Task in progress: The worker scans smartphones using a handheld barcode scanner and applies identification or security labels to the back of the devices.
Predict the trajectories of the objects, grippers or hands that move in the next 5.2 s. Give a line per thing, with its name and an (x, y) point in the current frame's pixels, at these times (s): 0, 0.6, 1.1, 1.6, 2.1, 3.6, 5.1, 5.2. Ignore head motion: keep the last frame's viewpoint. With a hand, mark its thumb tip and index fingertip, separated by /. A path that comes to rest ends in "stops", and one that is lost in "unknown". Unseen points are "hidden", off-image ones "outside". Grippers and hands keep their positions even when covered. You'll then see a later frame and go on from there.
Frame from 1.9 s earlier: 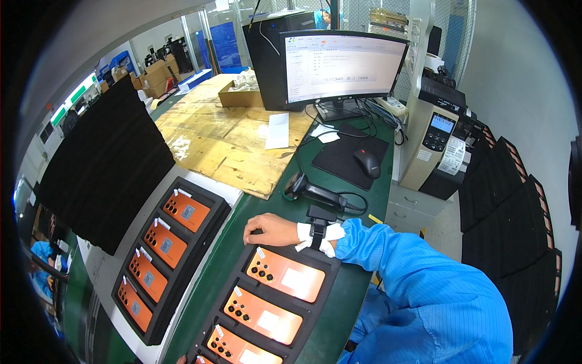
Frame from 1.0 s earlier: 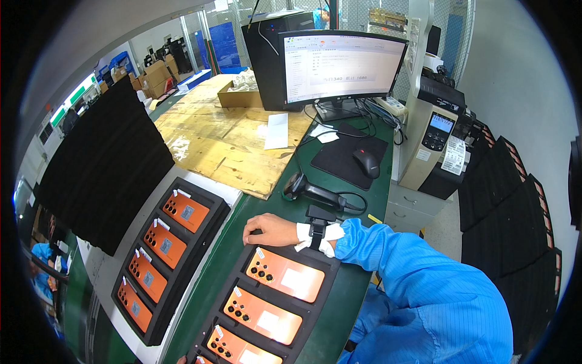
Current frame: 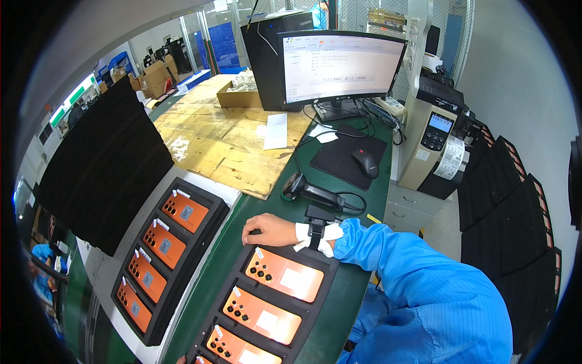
orange smartphone: (285, 275) (285, 275) (285, 275) (285, 275) (285, 275) (285, 275) (269, 268) (269, 268)
white barcode label strip: (450, 158) (450, 158) (450, 158) (450, 158) (448, 167) (294, 330) (312, 304) (312, 304)
left hand: outside/(192, 362) outside/(186, 362) (181, 363)/(179, 356) (185, 362)/(181, 357) (186, 358)/(180, 352) outside/(230, 358) (312, 276)/(311, 273) (312, 278)/(310, 274)
right hand: (248, 240)/(248, 241) (245, 242)/(245, 242) (243, 242)/(245, 239) (436, 168)/(443, 157) (454, 150)/(448, 151) (319, 305)/(309, 299) (306, 227)/(301, 223) (304, 228)/(299, 223)

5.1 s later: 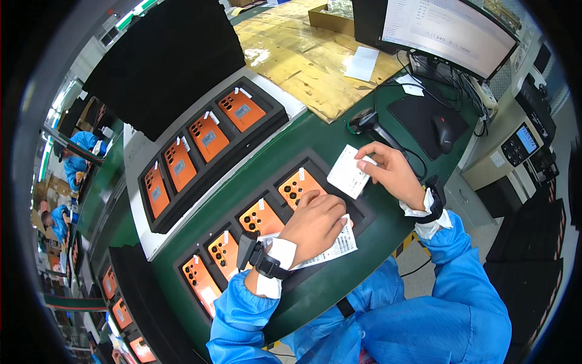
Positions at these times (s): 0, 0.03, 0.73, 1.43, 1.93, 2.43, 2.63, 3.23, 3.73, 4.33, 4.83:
orange smartphone: (263, 221) (263, 221) (263, 221) (263, 221) (263, 221) (263, 221) (264, 221) (249, 225) (270, 236) (264, 236) (264, 236)
white barcode label strip: (327, 249) (327, 249) (319, 252) (285, 273) (293, 268) (290, 287) (294, 276) (277, 281) (272, 286) (268, 285) (267, 290)
white barcode label: (351, 171) (347, 168) (305, 172) hidden hidden hidden hidden hidden hidden hidden hidden
white barcode label: hidden hidden hidden hidden hidden (332, 206) (326, 203) (270, 210) hidden hidden hidden
left hand: (342, 221)/(342, 216) (341, 222)/(341, 217) (319, 239)/(319, 231) (288, 255)/(284, 249) (289, 255)/(287, 248) (295, 269)/(295, 263) (305, 254)/(304, 248) (282, 270)/(282, 263) (277, 272)/(277, 265) (267, 279)/(265, 270) (265, 278)/(265, 268)
right hand: (359, 168)/(356, 162) (356, 167)/(354, 160) (319, 201)/(306, 181) (301, 249)/(301, 239) (296, 244)/(298, 240) (333, 203)/(329, 195) (331, 198)/(323, 184) (290, 226)/(277, 211) (287, 224)/(279, 211) (275, 272)/(277, 263) (269, 268)/(272, 264)

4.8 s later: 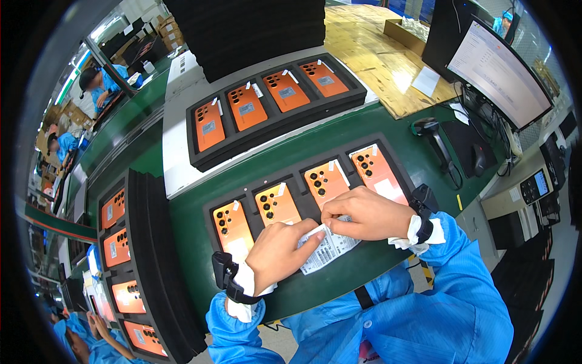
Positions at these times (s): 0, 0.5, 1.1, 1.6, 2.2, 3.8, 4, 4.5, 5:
orange smartphone: (277, 207) (277, 207) (267, 201) (267, 201) (287, 224) stops
orange smartphone: (234, 233) (234, 233) (234, 233) (234, 233) (234, 233) (227, 241) (223, 241) (225, 242) (203, 117)
white barcode label strip: (326, 248) (311, 261) (294, 254) (292, 256) (283, 215) (267, 216) (242, 214) (239, 214) hidden
white barcode label: hidden (357, 198) (286, 198) (284, 194) hidden hidden hidden hidden hidden
left hand: (319, 237)/(316, 229) (305, 246)/(304, 241) (292, 237)/(290, 234) (289, 239)/(289, 236) (208, 213)/(211, 202) (242, 230)/(240, 231) (233, 227)/(230, 231) (233, 227)/(230, 229) (224, 273)/(215, 260)
right hand: (331, 226)/(331, 224) (359, 194)/(358, 188) (310, 208)/(296, 196) (294, 217)/(285, 198) (294, 213)/(287, 206) (283, 213)/(274, 206) (263, 219)/(255, 213) (250, 240)/(238, 217) (412, 179)/(412, 166)

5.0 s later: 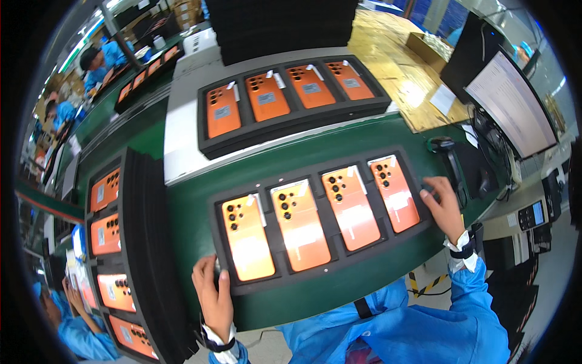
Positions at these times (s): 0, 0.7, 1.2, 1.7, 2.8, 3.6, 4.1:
black foam tray of orange phones: (326, 217) (297, 89) (290, 82) stops
black foam tray of orange phones: (112, 263) (112, 263) (112, 263) (112, 263) (197, 233) (293, 211) (321, 200)
left hand: (224, 272)/(214, 257) (193, 128)/(188, 123) (202, 121)/(192, 124) (109, 363)/(97, 359) (271, 312)/(263, 286) (391, 348)/(415, 311) (189, 228)/(180, 202)
right hand: (424, 194)/(425, 181) (392, 79)/(385, 77) (380, 78)/(378, 75) (356, 154)/(349, 154) (327, 235)/(311, 201) (429, 197)/(409, 175) (457, 167)/(465, 148)

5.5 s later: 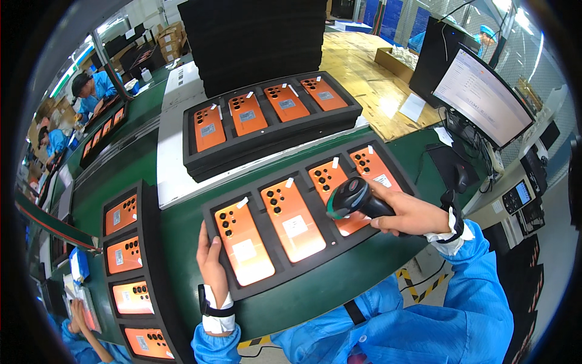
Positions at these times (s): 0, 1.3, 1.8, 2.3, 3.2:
black foam tray of orange phones: (314, 211) (318, 207) (318, 207) (334, 204) (309, 217)
black handheld barcode scanner: (360, 200) (419, 145) (413, 152) stops
left hand: (217, 239)/(208, 218) (292, 343)/(277, 349) outside (200, 206)/(195, 188) (195, 211)/(193, 192)
right hand: (376, 224)/(360, 181) (421, 161)/(423, 134) (419, 161)/(421, 143) (400, 184)/(393, 168) (381, 155)/(374, 143)

